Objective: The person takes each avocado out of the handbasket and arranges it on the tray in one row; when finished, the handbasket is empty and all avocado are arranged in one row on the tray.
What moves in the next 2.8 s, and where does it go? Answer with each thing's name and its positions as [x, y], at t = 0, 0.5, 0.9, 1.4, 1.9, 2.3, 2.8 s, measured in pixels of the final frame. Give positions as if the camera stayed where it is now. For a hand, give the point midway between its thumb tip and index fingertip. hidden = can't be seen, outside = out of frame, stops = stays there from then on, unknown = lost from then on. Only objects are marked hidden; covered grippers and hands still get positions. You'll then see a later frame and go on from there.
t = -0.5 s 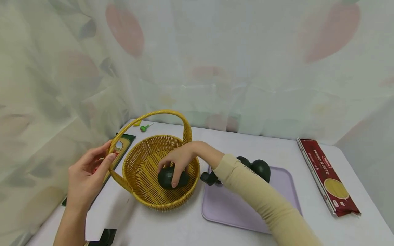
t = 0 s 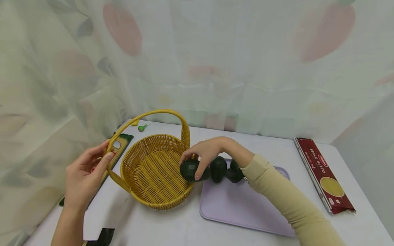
dark green avocado: hidden [224, 169] [246, 170] [266, 169] [279, 171] stops

